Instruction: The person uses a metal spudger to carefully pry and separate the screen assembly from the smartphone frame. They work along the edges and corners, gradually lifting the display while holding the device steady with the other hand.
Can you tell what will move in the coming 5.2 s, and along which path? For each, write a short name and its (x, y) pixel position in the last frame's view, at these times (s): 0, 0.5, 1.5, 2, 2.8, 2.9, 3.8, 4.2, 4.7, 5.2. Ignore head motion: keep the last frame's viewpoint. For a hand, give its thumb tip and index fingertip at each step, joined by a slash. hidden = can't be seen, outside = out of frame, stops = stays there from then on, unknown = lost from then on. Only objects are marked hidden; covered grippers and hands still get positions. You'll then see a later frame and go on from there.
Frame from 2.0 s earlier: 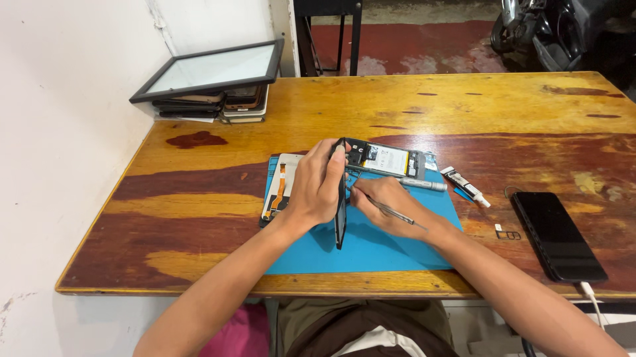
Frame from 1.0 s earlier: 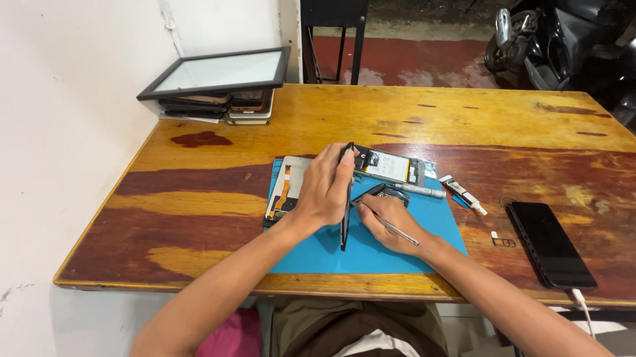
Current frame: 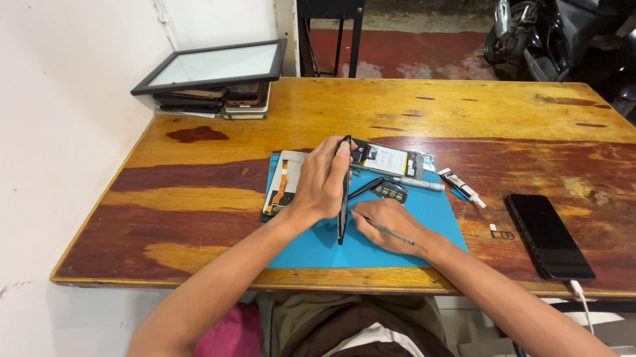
black and silver smartphone frame: (344, 193) (342, 191) (339, 189) (338, 189) (342, 194) (343, 194) (343, 195) (341, 194) (339, 191) (331, 184)
metal spudger: (384, 229) (382, 230) (379, 219) (383, 209) (397, 205) (396, 200) (395, 200) (386, 212) (386, 220) (402, 203)
left hand: (342, 148)/(353, 148) (340, 144)/(350, 145) (332, 142)/(346, 149) (333, 142)/(348, 144) (346, 156)/(355, 150) (348, 159)/(356, 148) (350, 162)/(357, 148) (347, 157)/(354, 149) (339, 148)/(350, 146) (320, 131)/(342, 147)
right hand: (354, 219)/(364, 221) (351, 218)/(361, 222) (347, 207)/(358, 212) (346, 200)/(359, 208) (358, 184)/(366, 196) (363, 173)/(367, 182) (361, 175)/(368, 187) (351, 199)/(362, 210) (346, 213)/(358, 218) (367, 186)/(373, 185)

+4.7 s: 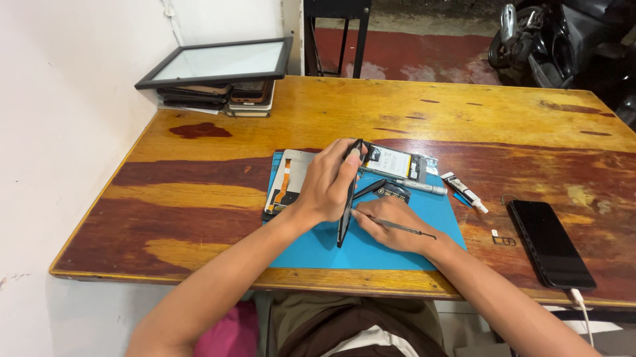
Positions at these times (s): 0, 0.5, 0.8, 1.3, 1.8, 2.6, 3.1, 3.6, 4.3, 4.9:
black and silver smartphone frame: (350, 195) (341, 188) (311, 155) (335, 185) (331, 184) (330, 184) (330, 184) (330, 184) (328, 182) (323, 181)
metal spudger: (394, 225) (410, 208) (403, 207) (403, 196) (378, 212) (381, 229) (383, 233) (378, 249) (363, 225) hidden
left hand: (353, 153)/(362, 151) (332, 136)/(353, 151) (278, 105)/(312, 115) (337, 135)/(351, 149) (327, 130)/(344, 148) (324, 130)/(340, 148) (324, 130)/(340, 148) (320, 129)/(337, 150) (317, 129)/(336, 149) (312, 126)/(334, 150)
right hand: (355, 217)/(366, 222) (376, 191)/(382, 190) (374, 216)/(378, 212) (372, 204)/(366, 196) (363, 214)/(352, 204) (362, 230)/(350, 219) (363, 235)/(350, 224) (358, 245)/(347, 229) (356, 237)/(344, 221) (353, 236)/(342, 217)

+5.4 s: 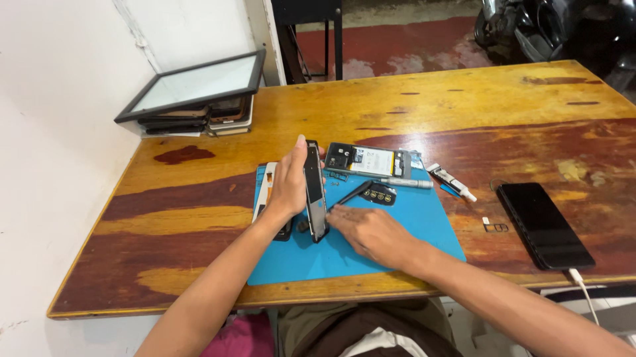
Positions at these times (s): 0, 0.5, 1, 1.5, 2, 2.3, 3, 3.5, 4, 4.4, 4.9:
black and silver smartphone frame: (315, 191) (324, 198) (324, 201) (320, 204) (313, 212) (317, 213) (326, 215) (334, 217) (333, 215) stops
metal spudger: hidden (386, 194) (378, 191) (376, 188) (388, 168) (399, 163) (402, 163) (402, 169) (398, 172) (390, 174) (392, 171)
left hand: (296, 140)/(323, 157) (305, 144)/(342, 155) (309, 148)/(346, 158) (317, 147)/(346, 166) (332, 161)/(348, 188) (332, 165)/(343, 196) (336, 174)/(352, 190) (346, 184)/(362, 173) (345, 177)/(359, 169) (341, 174)/(357, 172) (339, 173)/(355, 171)
right hand: (344, 232)/(332, 216) (364, 185)/(361, 171) (359, 186)/(352, 163) (361, 185)/(354, 166) (374, 168)/(367, 167) (381, 163)/(371, 170) (389, 161)/(376, 166) (384, 169)/(373, 169) (379, 170)/(370, 168) (373, 174)/(365, 171) (373, 170)/(363, 172)

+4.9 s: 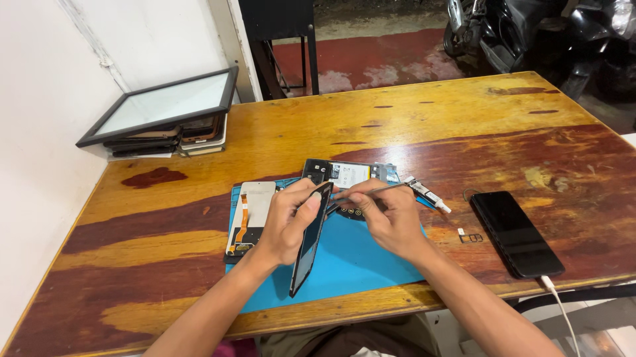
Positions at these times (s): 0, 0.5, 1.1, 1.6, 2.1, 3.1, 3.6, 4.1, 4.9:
black and silver smartphone frame: (310, 240) (310, 240) (310, 239) (311, 239) (308, 236) (305, 229) stops
metal spudger: (372, 192) (370, 192) (370, 194) (370, 194) (371, 206) (357, 207) (357, 218) (357, 218) (354, 224)
left hand: (317, 199)/(335, 194) (316, 198)/(334, 194) (316, 195)/(333, 193) (318, 196)/(333, 192) (312, 190)/(324, 187) (292, 184)/(312, 181) (290, 186)/(312, 182) (291, 184)/(311, 181) (287, 177)/(308, 180)
right hand: (352, 193)/(343, 194) (353, 193)/(341, 194) (348, 196)/(340, 195) (348, 194)/(342, 191) (340, 201)/(339, 194) (335, 207)/(326, 196) (332, 212)/(322, 205) (331, 209)/(322, 201) (328, 209)/(317, 207)

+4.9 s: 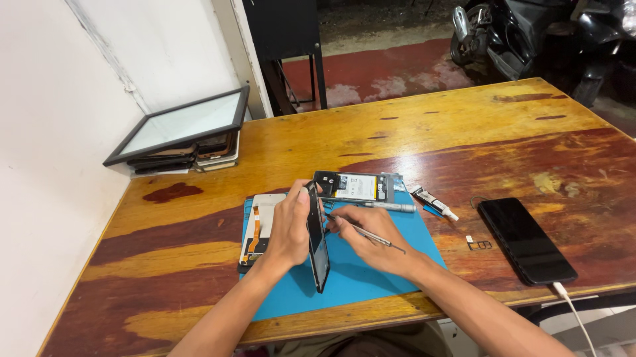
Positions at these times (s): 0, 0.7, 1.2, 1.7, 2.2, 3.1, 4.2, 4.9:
black and silver smartphone frame: (318, 237) (317, 239) (317, 238) (316, 239) (314, 239) (310, 238) (311, 241) (320, 257)
metal spudger: (366, 234) (364, 240) (364, 241) (366, 244) (369, 247) (364, 252) (381, 211) (379, 229)
left hand: (300, 190)/(320, 193) (303, 194)/(318, 191) (301, 194)/(319, 191) (302, 196)/(320, 194) (303, 198)/(318, 193) (292, 194)/(315, 192) (284, 179)/(340, 189) (298, 190)/(349, 221)
right hand: (340, 220)/(329, 218) (338, 226)/(332, 230) (336, 231)/(336, 233) (339, 234)/(342, 239) (339, 243)/(344, 247) (339, 255)/(342, 257) (352, 204)/(349, 204) (341, 215)/(336, 203)

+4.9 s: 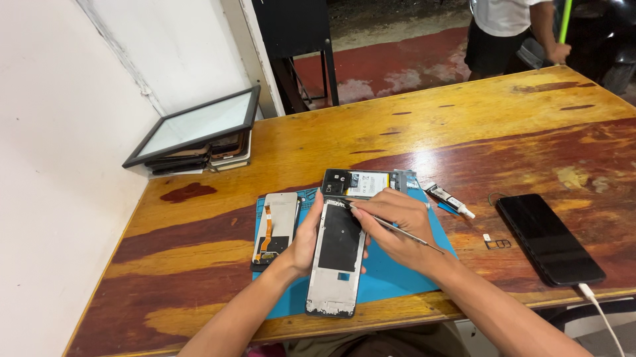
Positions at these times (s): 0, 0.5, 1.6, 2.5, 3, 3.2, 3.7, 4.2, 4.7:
black and silver smartphone frame: (337, 256) (341, 255) (329, 236) (335, 235) (335, 237) (334, 237) stops
metal spudger: (396, 228) (391, 220) (380, 246) (378, 228) (377, 232) (376, 236) (360, 265) (369, 241) (367, 241)
left hand: (314, 189)/(365, 220) (321, 195)/(363, 225) (294, 199)/(342, 185) (305, 191)/(354, 186) (305, 192)/(356, 187) (302, 193)/(350, 188) (295, 187)/(344, 184) (298, 190)/(348, 187) (297, 193)/(348, 188)
right hand: (357, 215)/(352, 203) (354, 213)/(346, 204) (341, 256)/(338, 263) (345, 224)/(335, 226) (340, 231)/(332, 232) (339, 238)/(335, 243) (330, 277)/(333, 280) (333, 241)/(326, 246) (333, 241)/(326, 246)

